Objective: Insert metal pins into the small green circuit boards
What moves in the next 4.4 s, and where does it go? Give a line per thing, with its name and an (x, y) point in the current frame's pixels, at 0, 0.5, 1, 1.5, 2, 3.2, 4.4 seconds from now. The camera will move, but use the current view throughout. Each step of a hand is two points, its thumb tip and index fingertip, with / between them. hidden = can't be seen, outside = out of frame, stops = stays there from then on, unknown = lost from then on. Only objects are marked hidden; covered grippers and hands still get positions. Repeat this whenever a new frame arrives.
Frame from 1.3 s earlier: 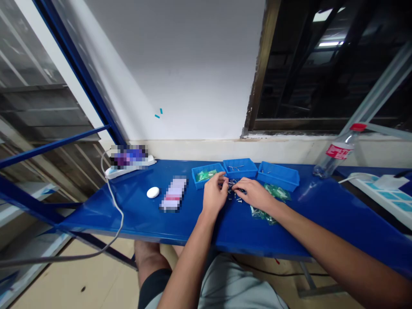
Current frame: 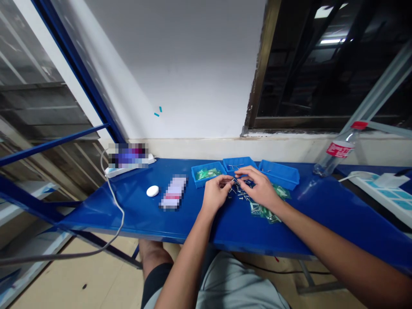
left hand: (233, 183)/(235, 180) (230, 186)/(236, 182) (236, 182)/(237, 182) (232, 184)/(235, 181) (235, 184)/(234, 181) (260, 211)/(257, 207) (252, 193)/(253, 192)
right hand: (240, 181)/(234, 175) (235, 185)/(235, 184) (238, 183)/(235, 181) (236, 183)/(236, 178) (239, 183)/(237, 176) (257, 170)/(258, 167) (252, 170)/(248, 172)

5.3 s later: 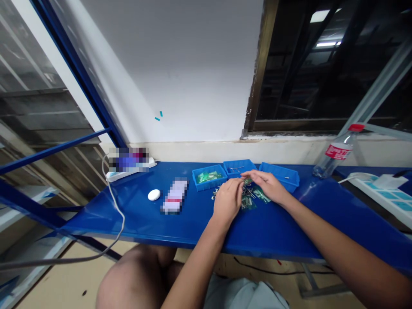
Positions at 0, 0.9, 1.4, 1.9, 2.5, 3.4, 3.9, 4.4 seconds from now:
small green plastic packet: (245, 185) (243, 181) (239, 183) (235, 185) (239, 188) (234, 183) (234, 183) (220, 178)
left hand: (243, 187)/(246, 182) (240, 191)/(247, 178) (237, 188)/(240, 183) (237, 188)/(238, 186) (238, 191)/(244, 183) (238, 186)/(239, 180) (235, 184)/(233, 174) (222, 180)/(224, 175)
right hand: (249, 177)/(242, 178) (242, 182)/(240, 177) (242, 179)/(236, 180) (240, 184)/(239, 183) stops

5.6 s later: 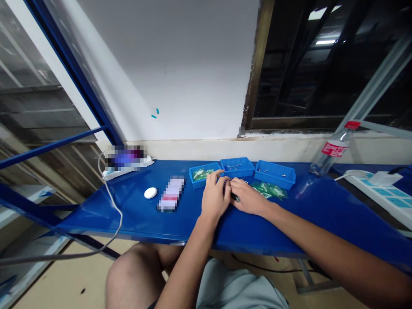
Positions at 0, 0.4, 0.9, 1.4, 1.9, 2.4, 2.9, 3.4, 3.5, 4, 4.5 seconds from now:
small metal pin: hidden hidden (230, 181) (230, 181) (232, 183) (231, 182) (237, 179) (261, 168) hidden hidden hidden
right hand: (229, 197)/(224, 195) (228, 199)/(226, 201) (233, 184)/(232, 182) (232, 184)/(233, 180) (236, 185)/(232, 182) (232, 185)/(233, 183) (241, 181)/(237, 176) (262, 168)/(261, 168) (259, 169)/(258, 169) (241, 186)/(239, 187) (244, 182)/(240, 180)

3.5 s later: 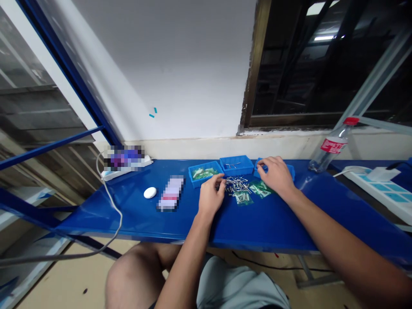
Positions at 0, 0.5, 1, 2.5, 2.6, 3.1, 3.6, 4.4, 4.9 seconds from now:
small metal pin: hidden hidden (240, 179) (230, 181) (230, 182) (231, 181) (230, 181) (247, 167) (262, 164)
left hand: (224, 181)/(226, 176) (226, 182)/(228, 177) (227, 182)/(230, 179) (228, 184)/(231, 180) (228, 184)/(231, 180) (233, 183)/(233, 182) (228, 185)/(230, 179) (226, 182)/(225, 174) (227, 183)/(230, 178)
right hand: (258, 167)/(256, 167) (240, 184)/(238, 186) (243, 181)/(239, 178) (231, 183)/(232, 180) (231, 183)/(232, 181) (234, 184)/(231, 181) (231, 184)/(233, 181) (248, 169)/(248, 161) (266, 162)/(263, 162)

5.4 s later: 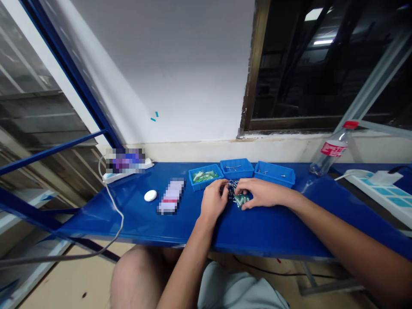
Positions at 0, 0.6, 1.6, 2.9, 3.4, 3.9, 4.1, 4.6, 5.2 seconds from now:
small green plastic packet: (241, 200) (243, 186) (236, 188) (227, 182) (228, 183) (228, 183) (228, 182) (228, 182) (234, 181)
left hand: (227, 187)/(230, 182) (244, 195)/(242, 185) (235, 190)/(239, 184) (231, 185)/(230, 179) (231, 185)/(230, 181) (232, 186)/(229, 179) (232, 186)/(226, 175) (229, 183)/(229, 181) (237, 190)/(232, 178)
right hand: (244, 208)/(238, 199) (245, 189)/(239, 183) (237, 181)/(237, 177) (235, 183)/(233, 177) (235, 182)/(232, 177) (234, 186)/(230, 182) (235, 182)/(234, 181) stops

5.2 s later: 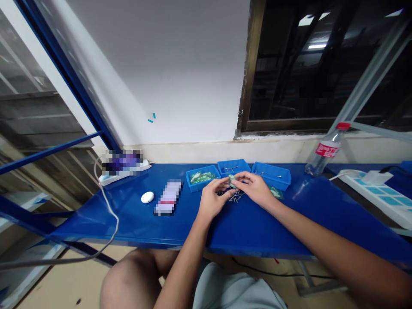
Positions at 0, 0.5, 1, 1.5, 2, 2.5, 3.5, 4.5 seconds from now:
small green plastic packet: (232, 181) (227, 183) (209, 178) hidden hidden hidden hidden hidden
left hand: (235, 190)/(229, 179) (230, 186)/(228, 179) (209, 181)/(215, 175) (210, 184)/(214, 172) (217, 185)/(222, 178) (217, 185)/(223, 179) (227, 188)/(230, 184) (224, 190)/(226, 178)
right hand: (234, 182)/(234, 179) (232, 184)/(231, 179) (233, 184)/(229, 180) (224, 201)/(219, 198) (227, 199)/(227, 204) (227, 199)/(225, 202) (229, 186)/(230, 182) (229, 188)/(229, 184)

